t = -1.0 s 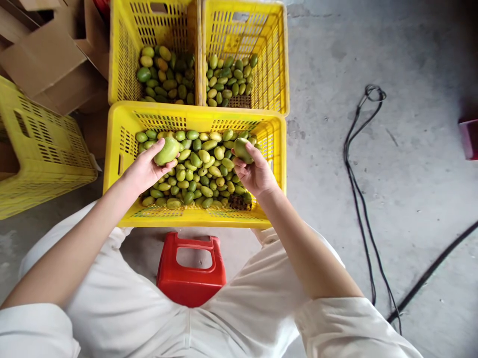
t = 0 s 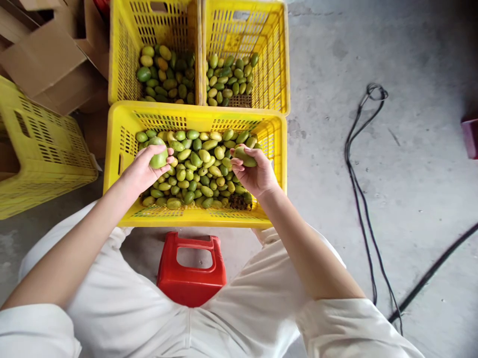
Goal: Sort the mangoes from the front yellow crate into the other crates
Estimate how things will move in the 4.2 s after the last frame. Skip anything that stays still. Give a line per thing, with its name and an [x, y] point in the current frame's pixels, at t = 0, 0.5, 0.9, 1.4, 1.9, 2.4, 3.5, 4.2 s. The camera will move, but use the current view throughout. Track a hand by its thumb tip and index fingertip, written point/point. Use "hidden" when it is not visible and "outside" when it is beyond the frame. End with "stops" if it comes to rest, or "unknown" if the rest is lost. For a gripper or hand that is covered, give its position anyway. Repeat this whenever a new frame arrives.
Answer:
plump light green mango: [158, 155] [162, 146] [164, 150] [166, 149] [173, 154] [156, 150] [165, 153] [162, 155]
small yellow-green mango: [245, 156] [240, 153] [239, 154] [239, 158] [236, 155] [242, 160] [234, 152] [241, 159]
left hand: [171, 145]/[159, 145] [163, 127]/[165, 134] [169, 145]/[162, 143] [173, 154]/[167, 142] [172, 137]/[170, 142] [158, 132]/[160, 137] [166, 138]/[156, 144] [164, 133]/[163, 142]

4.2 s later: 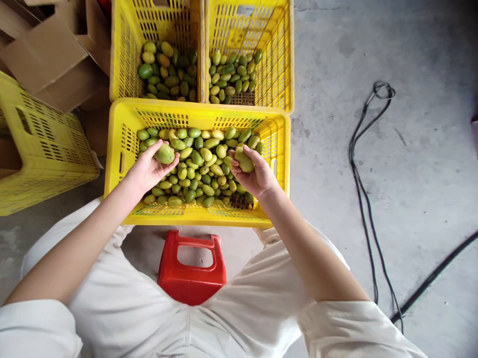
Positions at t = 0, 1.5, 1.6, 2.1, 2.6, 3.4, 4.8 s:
small yellow-green mango: [243, 158] [238, 152] [236, 154] [249, 158] [243, 161] [246, 156] [219, 183]
left hand: [166, 131]/[165, 139] [169, 136]/[168, 139] [170, 131]/[166, 139] [160, 135]/[171, 137] [165, 129]/[161, 135] [155, 123]/[161, 141] unknown
right hand: [236, 138]/[240, 150] [233, 140]/[236, 147] [232, 143]/[235, 147] [247, 132]/[245, 150] [237, 148]/[238, 149] [243, 137]/[241, 151] [218, 167]/[219, 176]

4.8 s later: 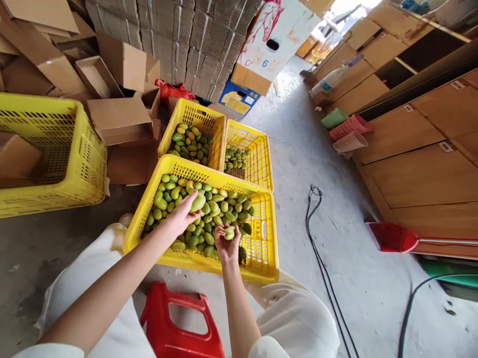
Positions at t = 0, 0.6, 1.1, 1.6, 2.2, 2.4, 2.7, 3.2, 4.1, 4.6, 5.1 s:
plump light green mango: hidden [209, 204] [197, 213] [197, 215] [188, 186] [191, 163] [206, 136] hidden hidden hidden hidden
small yellow-green mango: [229, 233] [247, 218] [248, 184] hidden hidden hidden hidden hidden hidden hidden hidden
right hand: [231, 219]/[229, 227] [247, 210]/[247, 219] [248, 182]/[246, 182] [220, 233]/[223, 240] [203, 254]/[201, 250] [203, 253]/[201, 253] [202, 254]/[200, 254] [204, 254]/[201, 255] [210, 243]/[207, 247] [218, 223]/[218, 219] [205, 192]/[202, 188]

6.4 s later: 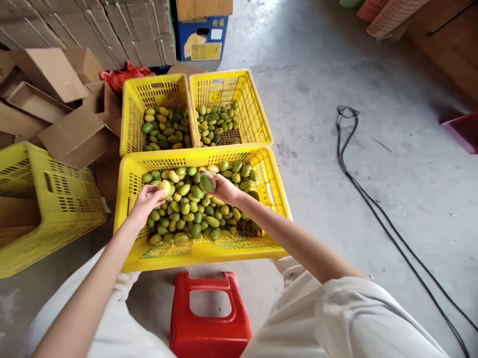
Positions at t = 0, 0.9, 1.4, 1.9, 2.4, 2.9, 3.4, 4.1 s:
yellow mango: [164, 188] [172, 194] [167, 193] [160, 186] [159, 185] [163, 182] [161, 183] [156, 182]
large dark green mango: [208, 183] [215, 202] [232, 187] [247, 181] [249, 182] [257, 172] [251, 179] [248, 167]
left hand: [166, 189]/[155, 188] [168, 191]/[167, 189] [166, 185]/[168, 187] [159, 169]/[162, 176] [157, 175]/[160, 176] [164, 179]/[162, 177] [161, 174]/[159, 179] [148, 165]/[157, 172]
right hand: [204, 177]/[198, 174] [209, 193]/[217, 195] [227, 178]/[228, 180] [244, 162]/[241, 175] [244, 162]/[242, 170] [254, 154]/[245, 160] [244, 161]/[242, 171] [250, 158]/[245, 163]

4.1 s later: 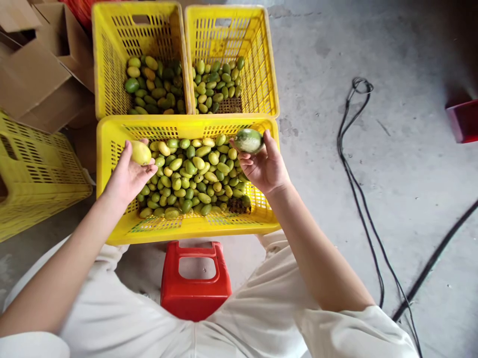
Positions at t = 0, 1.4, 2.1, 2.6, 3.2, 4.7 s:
yellow mango: [140, 153] [138, 162] [141, 156] [141, 165] [148, 166] [159, 171]
large dark green mango: [249, 140] [264, 145] [256, 151] [251, 153] [245, 155] [245, 161]
left hand: [130, 132]/[141, 142] [142, 145]/[139, 148] [149, 144]/[142, 148] [155, 152]/[144, 153] [164, 166]/[151, 159] [167, 167]/[158, 162]
right hand: [254, 129]/[245, 135] [272, 125]/[259, 133] [259, 120]/[240, 143] [255, 136]/[241, 132] [239, 157]/[238, 138] [240, 149]/[233, 147]

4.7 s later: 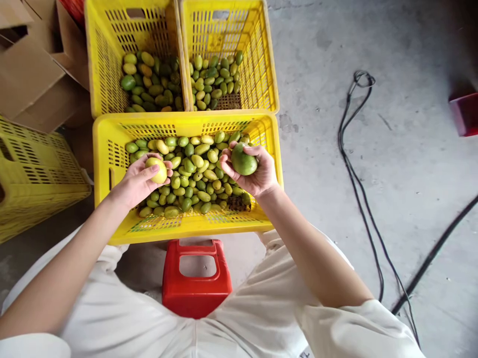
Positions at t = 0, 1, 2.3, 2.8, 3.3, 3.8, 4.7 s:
yellow mango: [156, 170] [152, 169] [156, 162] [150, 157] [149, 159] [155, 161] [160, 167]
large dark green mango: [243, 159] [238, 157] [222, 165] [229, 153] [240, 153] [231, 154] [230, 155]
left hand: [164, 166]/[156, 161] [168, 165]/[158, 156] [151, 155]/[155, 151] [150, 143]/[151, 145] [146, 140]/[153, 147] [155, 144]/[155, 152] [155, 154]/[165, 147]
right hand: [239, 146]/[231, 144] [227, 148]/[226, 141] [221, 160]/[221, 149] [228, 135]/[221, 143] [247, 127]/[232, 146] [236, 135]/[229, 139] [232, 132]/[231, 145]

